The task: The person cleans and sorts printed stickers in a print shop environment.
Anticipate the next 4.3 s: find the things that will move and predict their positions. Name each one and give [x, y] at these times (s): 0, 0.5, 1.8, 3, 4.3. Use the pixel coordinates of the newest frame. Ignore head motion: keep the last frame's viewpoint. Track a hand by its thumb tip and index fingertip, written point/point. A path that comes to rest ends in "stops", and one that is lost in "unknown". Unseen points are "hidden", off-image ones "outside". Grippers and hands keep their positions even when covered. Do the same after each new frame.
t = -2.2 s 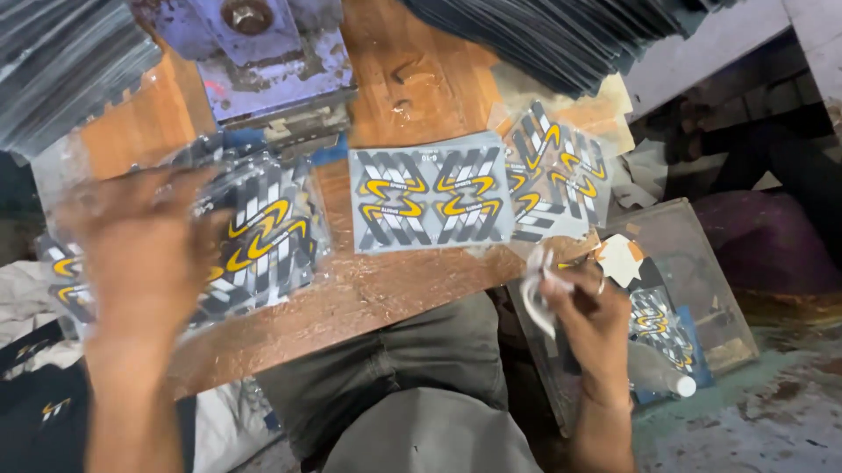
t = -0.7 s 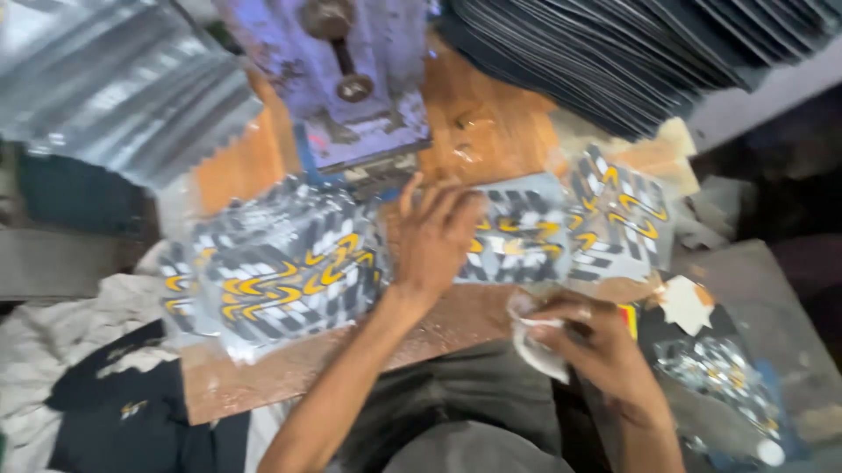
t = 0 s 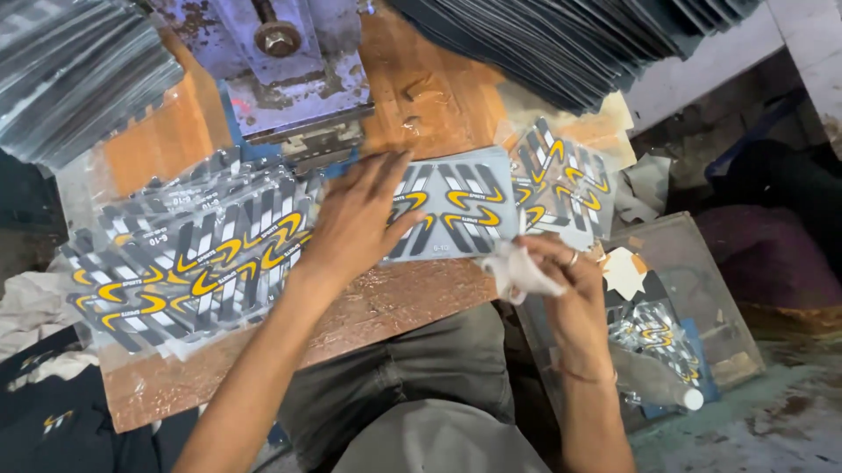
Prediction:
white wiping rag: [516, 273] [516, 320] [468, 359] [566, 262] [536, 181]
stack of printed sticker sheets: [437, 208] [437, 208] [443, 242] [471, 196] [458, 203]
left hand: [423, 213]/[404, 151] [427, 206]/[411, 150] [422, 273]/[404, 252] [432, 200]/[407, 152] [463, 184]/[443, 146]
right hand: [536, 261]/[520, 245] [522, 333]/[517, 307] [472, 347]/[473, 324] [624, 248]/[583, 236] [536, 185]/[541, 190]

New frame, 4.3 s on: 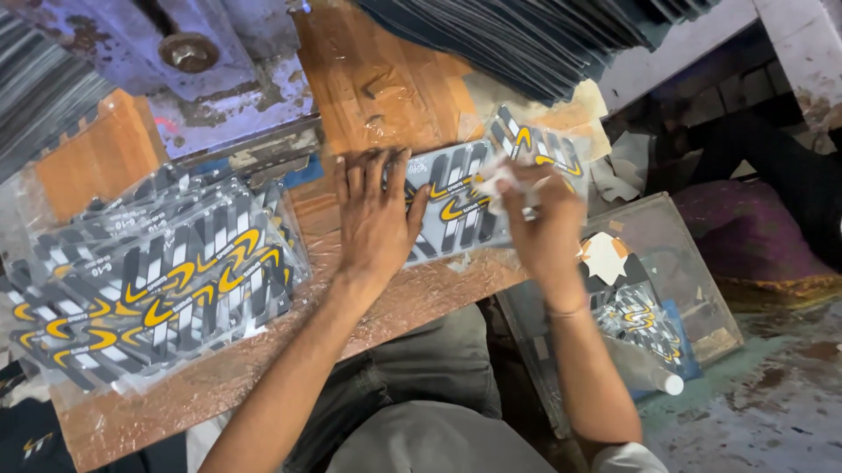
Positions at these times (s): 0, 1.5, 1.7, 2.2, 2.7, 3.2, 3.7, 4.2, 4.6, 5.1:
white wiping rag: [503, 183] [531, 271] [523, 236] [460, 298] [439, 289] [518, 225] [452, 286] [443, 286] [519, 301] [485, 204]
printed sticker sheet: [432, 205] [282, 288] [112, 321] [112, 321] [112, 321] hidden hidden hidden hidden hidden
printed sticker sheet: hidden hidden hidden hidden hidden [419, 214] [419, 214] [419, 214] [405, 214] [125, 330]
left hand: [427, 189]/[403, 150] [245, 261]/[257, 237] [324, 227]/[309, 185] [409, 189]/[397, 157] [403, 193]/[396, 172] [316, 224]/[296, 174] [409, 187]/[396, 156] [408, 184]/[400, 156] [389, 195]/[384, 190] [406, 192]/[381, 147]
right hand: [503, 187]/[508, 191] [544, 280]/[542, 271] [531, 239]/[536, 227] [464, 304]/[457, 296] [441, 274]/[433, 264] [517, 223]/[523, 212] [465, 281]/[458, 273] [451, 284]/[442, 275] [521, 304]/[521, 293] [481, 203]/[484, 193]

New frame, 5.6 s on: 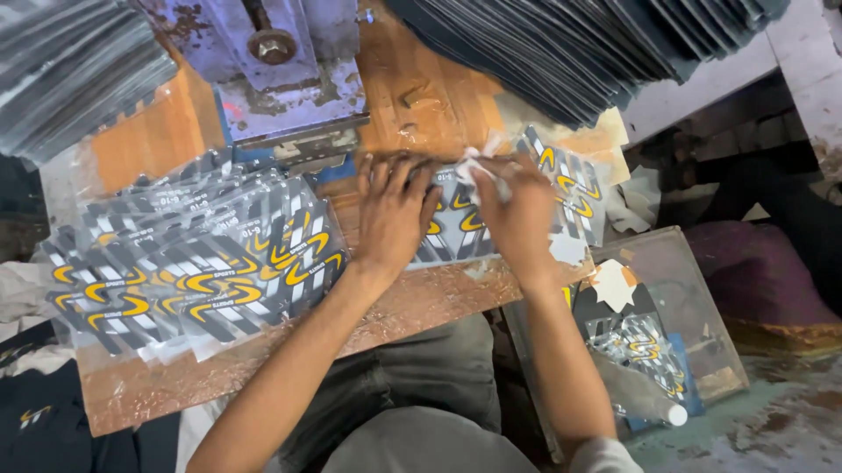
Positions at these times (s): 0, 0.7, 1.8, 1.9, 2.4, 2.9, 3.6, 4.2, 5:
white wiping rag: [479, 168] [547, 299] [453, 268] [478, 273] [533, 312] [533, 235] [460, 165] [544, 293] [479, 287]
printed sticker sheet: [441, 215] [263, 289] [235, 292] [235, 292] [235, 292] hidden hidden hidden hidden
printed sticker sheet: hidden [448, 210] [448, 210] [448, 210] [448, 210] [190, 302] [190, 302] hidden hidden
printed sticker sheet: hidden hidden hidden hidden hidden [443, 212] [443, 212] [286, 293] [189, 295]
left hand: [439, 192]/[435, 162] [248, 247]/[247, 222] [435, 180]/[432, 162] [432, 175]/[435, 157] [429, 179]/[428, 175] [419, 210]/[394, 150] [430, 190]/[421, 162] [251, 264]/[250, 245] [439, 194]/[427, 159]
right hand: [478, 170]/[478, 161] [550, 307]/[548, 295] [461, 259]/[461, 260] [476, 293]/[470, 281] [539, 315]/[541, 306] [537, 234]/[546, 226] [458, 177]/[459, 175] [553, 303]/[555, 281] [495, 281]/[489, 268]

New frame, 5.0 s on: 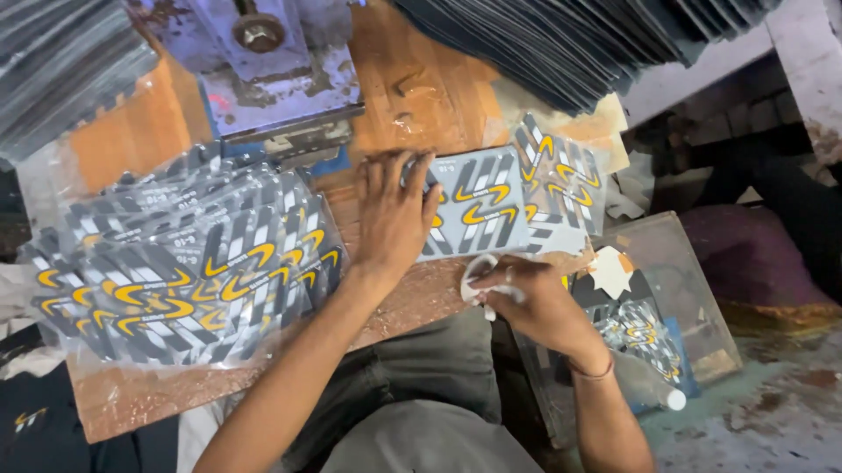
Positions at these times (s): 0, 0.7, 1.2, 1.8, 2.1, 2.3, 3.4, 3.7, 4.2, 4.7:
white wiping rag: [482, 284] [511, 290] [531, 292] [499, 254] [469, 158] [458, 243] [501, 234] [485, 294] [461, 240] [554, 272]
printed sticker sheet: [447, 206] [433, 214] [194, 302] [176, 300] [176, 300] [176, 300] hidden hidden hidden hidden
printed sticker sheet: hidden hidden hidden hidden hidden hidden [450, 212] [450, 212] [450, 212] [202, 281]
left hand: [439, 192]/[426, 156] [426, 204]/[434, 184] [251, 239]/[228, 199] [432, 179]/[422, 156] [429, 179]/[422, 165] [427, 177]/[423, 163] [442, 198]/[421, 159] [441, 198]/[423, 160] [436, 193]/[426, 161] [200, 243]/[189, 210]
right hand: [497, 278]/[491, 265] [512, 295]/[512, 286] [537, 296]/[541, 292] [507, 261]/[513, 254] [464, 173]/[466, 166] [451, 246]/[449, 240] [492, 250]/[512, 213] [505, 308]/[487, 286] [463, 247]/[449, 243] [565, 286]/[564, 267]

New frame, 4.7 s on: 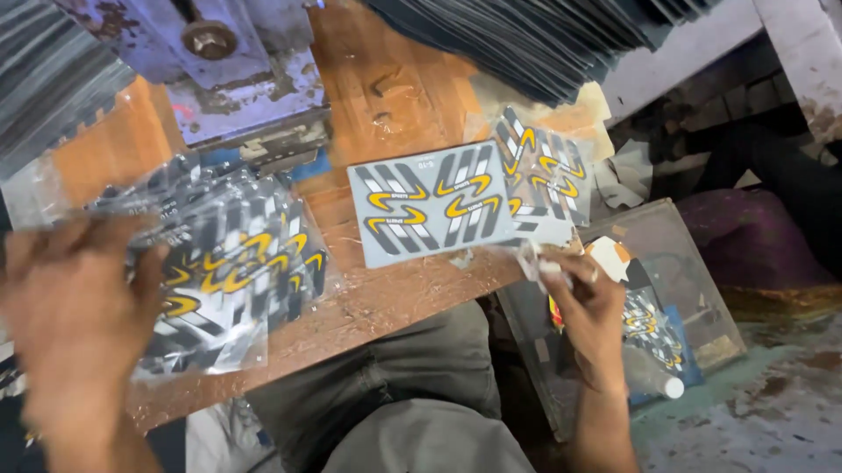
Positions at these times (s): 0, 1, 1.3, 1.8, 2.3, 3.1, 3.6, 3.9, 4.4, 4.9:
white wiping rag: [535, 261] [437, 238] [534, 273] [493, 202] [436, 192] [511, 201] [462, 179] [433, 232] [531, 241] [460, 260]
printed sticker sheet: [430, 204] [430, 204] [331, 271] [150, 278] [150, 278] hidden hidden hidden hidden hidden
printed sticker sheet: hidden hidden hidden hidden hidden [428, 203] [428, 203] [428, 203] [180, 262] [161, 271]
left hand: [172, 248]/[159, 215] [410, 185]/[402, 158] [266, 265]/[277, 225] [418, 184]/[397, 145] [409, 186]/[399, 153] [396, 222]/[379, 172] [417, 188]/[403, 156] [413, 185]/[404, 156] [184, 233]/[154, 253] [422, 188]/[405, 155]
right hand: [546, 275]/[544, 256] [435, 245]/[427, 239] [540, 287]/[537, 269] [488, 221]/[491, 222] [436, 198]/[429, 189] [504, 210]/[504, 194] [467, 186]/[459, 176] [439, 235]/[432, 228] [535, 253]/[534, 237] [467, 274]/[458, 263]

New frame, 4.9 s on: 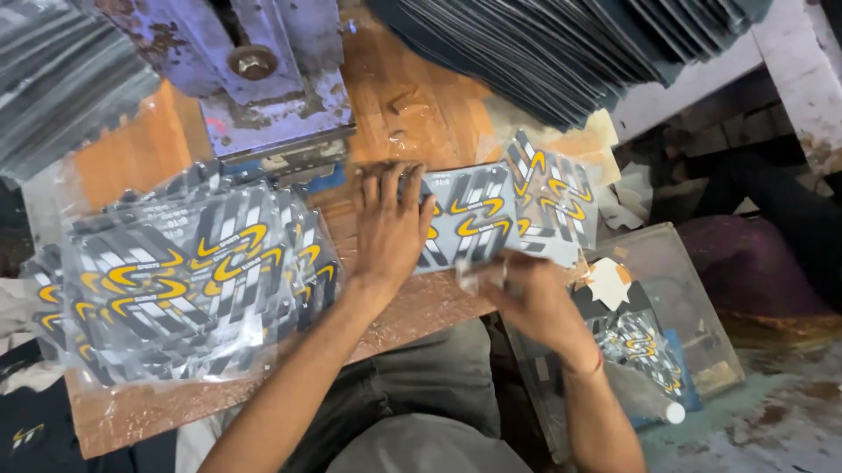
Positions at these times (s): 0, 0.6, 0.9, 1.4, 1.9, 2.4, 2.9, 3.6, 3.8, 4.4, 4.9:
white wiping rag: [471, 273] [510, 277] [554, 253] [481, 268] [458, 269] [544, 236] [476, 265] [534, 294] [548, 269] [471, 283] [447, 227]
printed sticker sheet: [441, 219] [432, 211] [180, 270] [154, 275] [154, 275] hidden hidden hidden hidden hidden hidden
printed sticker sheet: hidden hidden hidden hidden hidden [443, 216] [443, 216] [338, 274] [186, 268] stops
left hand: [435, 199]/[419, 165] [411, 215]/[407, 202] [168, 239]/[140, 212] [439, 196]/[425, 159] [428, 190]/[423, 172] [309, 224]/[298, 185] [432, 194]/[414, 161] [267, 269]/[281, 238] [119, 241]/[106, 237] [440, 199]/[424, 162] [434, 195]/[423, 167]
right hand: [478, 287]/[469, 276] [511, 294]/[507, 277] [551, 267]/[554, 250] [487, 282]/[477, 272] [466, 285]/[455, 271] [542, 243]/[542, 227] [486, 266]/[477, 261] [540, 307]/[537, 288] [548, 279]/[546, 265] [483, 287]/[471, 276] [459, 247]/[445, 237]

